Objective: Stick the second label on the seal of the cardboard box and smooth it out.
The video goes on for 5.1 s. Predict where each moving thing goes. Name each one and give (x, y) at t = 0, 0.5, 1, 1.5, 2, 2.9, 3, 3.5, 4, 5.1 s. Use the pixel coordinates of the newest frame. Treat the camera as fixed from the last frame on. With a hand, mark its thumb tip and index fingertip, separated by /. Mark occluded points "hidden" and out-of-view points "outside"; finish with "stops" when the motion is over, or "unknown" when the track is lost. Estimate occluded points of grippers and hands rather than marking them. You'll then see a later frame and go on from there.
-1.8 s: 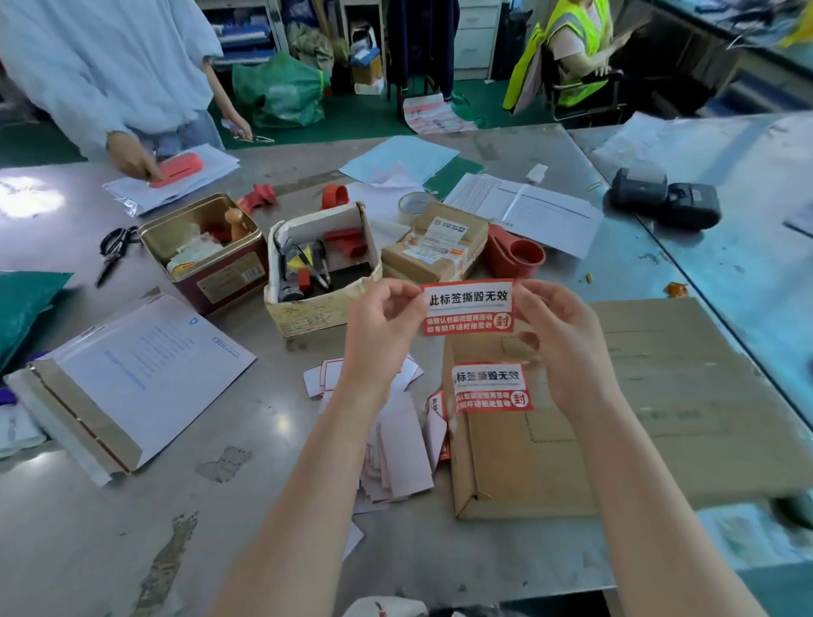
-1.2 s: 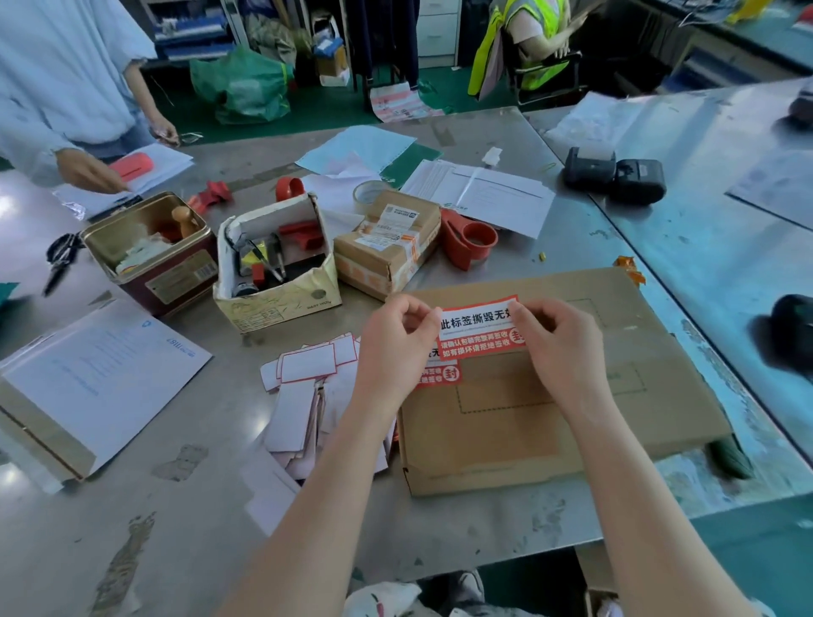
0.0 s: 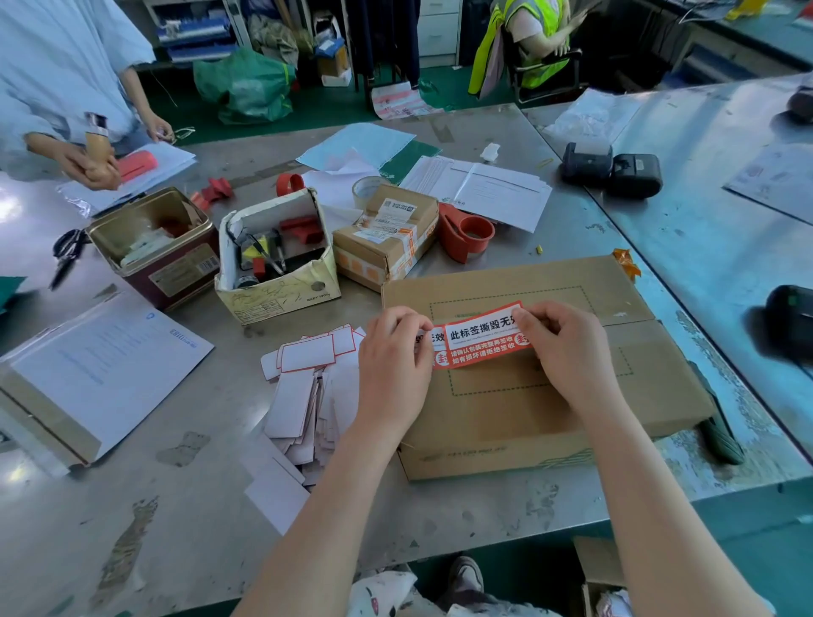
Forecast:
red and white seal label: (486, 336) (486, 337) (487, 337) (487, 339) (487, 339) (489, 341) (490, 341) (506, 335) (510, 334) (480, 338)
left hand: (425, 334)/(426, 330) (426, 336)/(426, 331) (452, 345)/(446, 326) (451, 359)/(457, 356) (455, 360)/(461, 363) (455, 360)/(462, 361) (457, 361)/(463, 360) (520, 368)/(516, 334) (509, 363)/(512, 336) (440, 332)/(431, 302)
right hand: (518, 308)/(509, 316) (519, 307)/(510, 318) (519, 309)/(512, 321) (516, 312)/(511, 321) (523, 315)/(518, 319) (539, 319)/(536, 320) (550, 315)/(542, 321) (559, 311)/(550, 317) (548, 316)/(546, 311) (531, 310)/(535, 302)

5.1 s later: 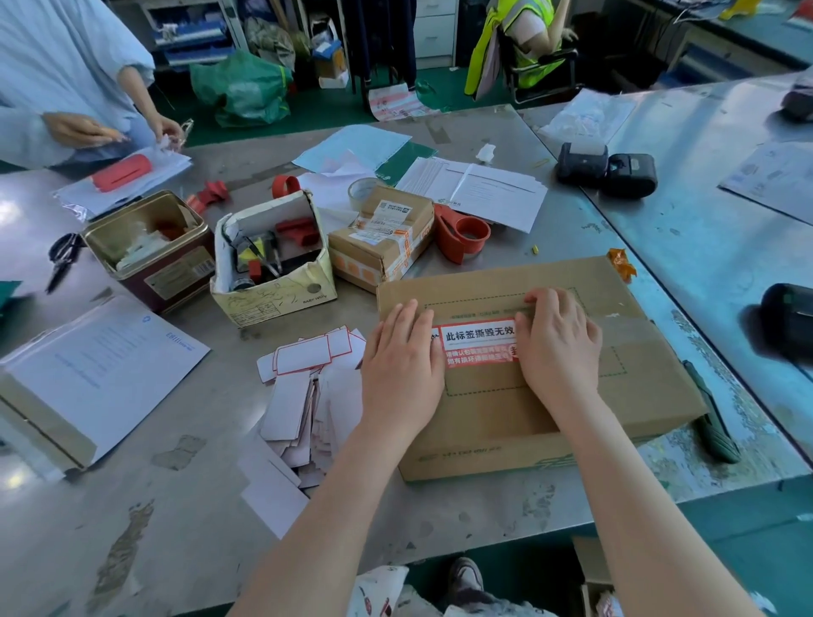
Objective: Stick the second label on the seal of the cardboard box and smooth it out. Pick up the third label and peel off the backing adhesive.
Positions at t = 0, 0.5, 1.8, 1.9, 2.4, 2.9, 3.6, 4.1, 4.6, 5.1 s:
left hand: (434, 333)/(426, 303) (447, 342)/(432, 306) (355, 332)/(368, 318) (325, 339)/(337, 323) (272, 397)/(283, 385) (298, 409)/(287, 398) (274, 394)/(277, 398) (290, 399)/(293, 400) (278, 380)/(282, 380) (266, 369)/(268, 365)
right hand: (525, 311)/(529, 303) (514, 327)/(511, 306) (446, 326)/(449, 313) (408, 330)/(412, 316) (291, 379)/(289, 366) (318, 390)/(310, 394) (321, 386)/(310, 385) (318, 380)/(307, 380) (312, 372)/(315, 366) (299, 378)/(299, 366)

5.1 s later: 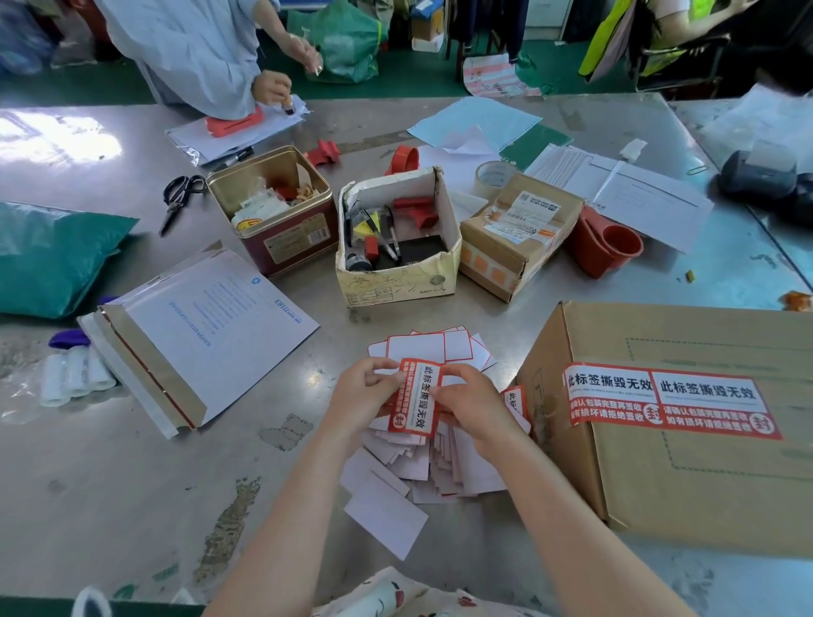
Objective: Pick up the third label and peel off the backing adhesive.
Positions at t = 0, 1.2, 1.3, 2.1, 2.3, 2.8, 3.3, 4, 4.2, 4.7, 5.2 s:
red and white seal label: (415, 397) (434, 377) (437, 377) (432, 343) (424, 342) (421, 366) (423, 373) stops
left hand: (400, 371)/(401, 365) (391, 359)/(401, 361) (394, 368)/(405, 367) (402, 347)/(411, 355) (408, 346)/(417, 351) (415, 356)/(422, 357) (420, 354)/(428, 356) (421, 359)/(428, 363) stops
right hand: (434, 388)/(432, 372) (465, 358)/(457, 347) (467, 358)/(458, 345) (451, 353)/(456, 333) (417, 362)/(422, 329) (430, 369)/(418, 354) (432, 364)/(419, 352) (432, 363)/(419, 354) (431, 362)/(418, 355) (434, 361)/(423, 362) (433, 356)/(426, 348)

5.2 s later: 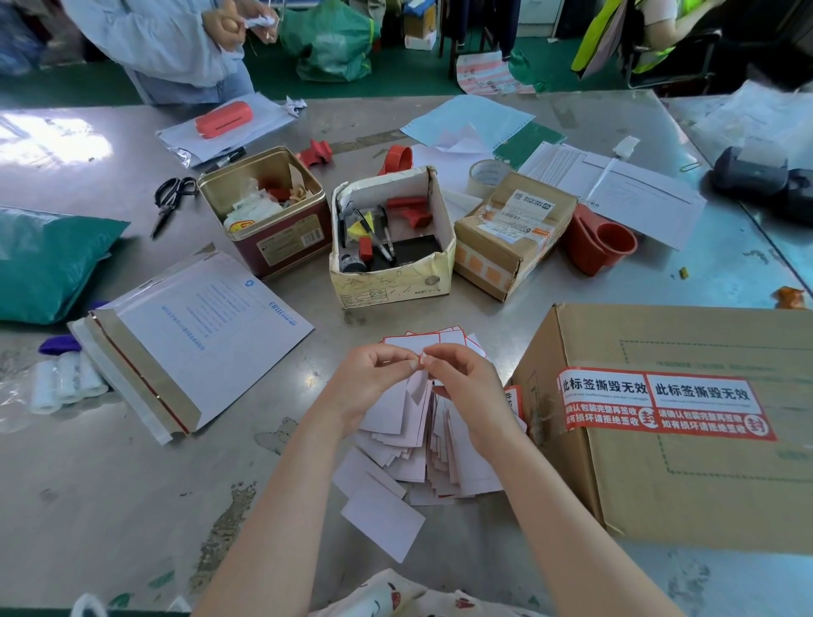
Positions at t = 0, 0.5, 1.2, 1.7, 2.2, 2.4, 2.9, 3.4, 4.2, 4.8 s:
red and white seal label: (420, 378) (420, 378) (422, 379) (418, 380) (411, 376) (421, 383) (419, 383) (412, 383) (419, 372) (437, 346)
white label backing paper: hidden hidden hidden (409, 362) (402, 359) (406, 370) (401, 374) (393, 374) (391, 381) (399, 391)
left hand: (420, 361)/(425, 363) (416, 364)/(424, 363) (421, 358)/(421, 366) (398, 353)/(397, 359) (381, 363)/(404, 362) (382, 373)/(413, 372) (380, 374)/(407, 372) (372, 374)/(395, 372) (369, 382)/(385, 377) (361, 386)/(375, 372)
right hand: (428, 358)/(421, 350) (425, 360)/(422, 354) (430, 362)/(424, 350) (438, 364)/(421, 349) (437, 373)/(421, 348) (432, 372)/(417, 343) (426, 375)/(412, 367) (423, 359)/(415, 349) (434, 360)/(432, 355) (450, 350)/(447, 334)

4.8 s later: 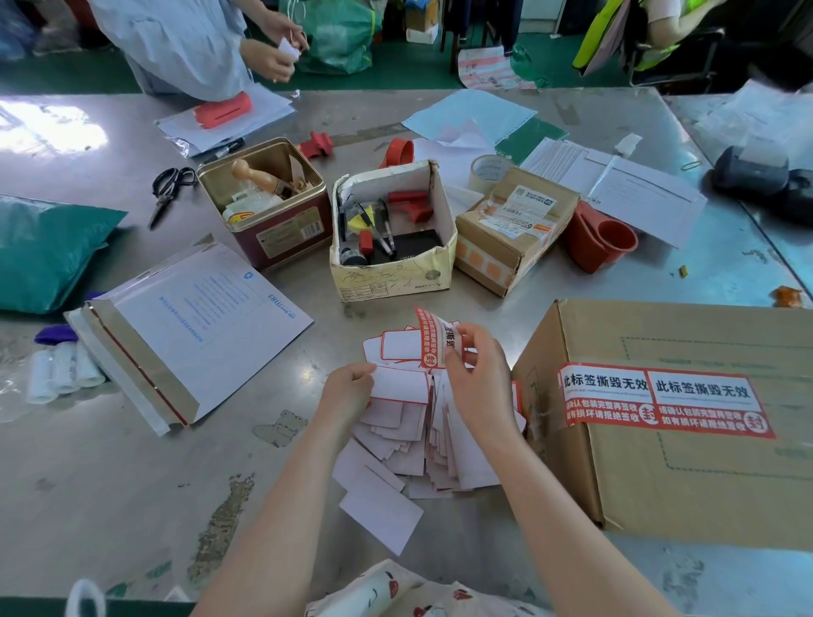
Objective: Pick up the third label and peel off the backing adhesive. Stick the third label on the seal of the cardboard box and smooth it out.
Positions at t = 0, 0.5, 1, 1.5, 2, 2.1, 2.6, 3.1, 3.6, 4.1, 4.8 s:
red and white seal label: (438, 340) (460, 337) (455, 333) (437, 337) (452, 352) (456, 348) (581, 333) (739, 382) (807, 395) (804, 409) outside
white label backing paper: (399, 385) (413, 345) stops
left hand: (361, 379)/(375, 365) (380, 349)/(398, 326) (383, 343)/(392, 325) (413, 312)/(418, 298) (444, 318)/(439, 319) (452, 314)/(447, 316) (547, 286)/(546, 298) (713, 321)/(696, 341) (767, 355)/(739, 366) (758, 372)/(733, 382) (747, 368)/(734, 371)
right hand: (451, 344)/(448, 328) (464, 348)/(472, 319) (458, 344)/(470, 312) (446, 348)/(446, 314) (458, 355)/(454, 315) (464, 348)/(468, 305) (630, 311)/(616, 308) outside/(794, 334) outside outside outside

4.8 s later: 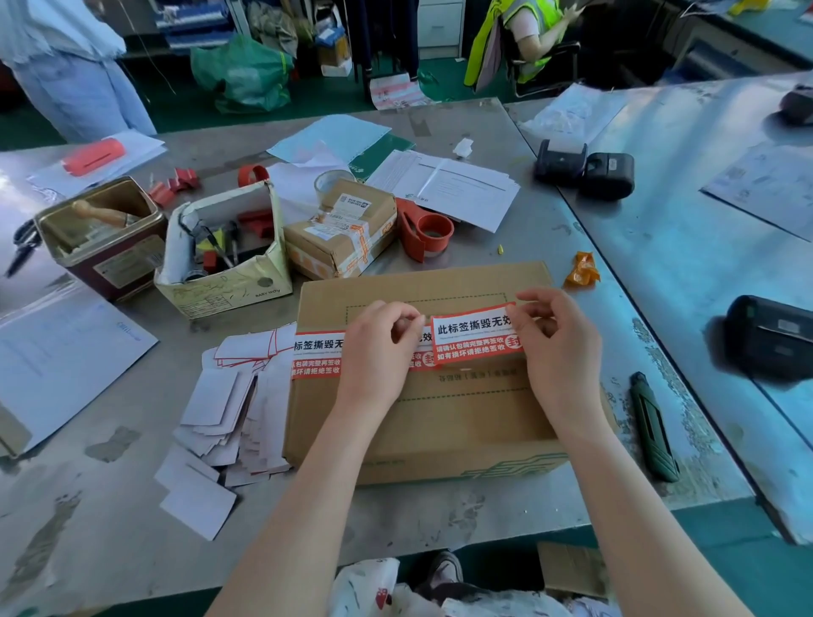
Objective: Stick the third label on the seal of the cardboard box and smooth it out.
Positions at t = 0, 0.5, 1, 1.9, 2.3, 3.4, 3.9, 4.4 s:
red and white seal label: (476, 335) (477, 337) (475, 337) (476, 339) (476, 342) (490, 341) (498, 336) (470, 344)
left hand: (420, 313)/(420, 318) (429, 318)/(431, 319) (432, 319)/(432, 315) (452, 351)/(441, 315) (434, 353)/(438, 331) (475, 372)/(483, 352) (501, 375)/(512, 354) (442, 349)/(444, 313)
right hand: (515, 305)/(516, 292) (513, 305)/(514, 295) (511, 307)/(510, 295) (511, 309)/(510, 298) (511, 310)/(510, 301) (545, 302)/(536, 300) (550, 305)/(544, 297) (497, 308)/(522, 281)

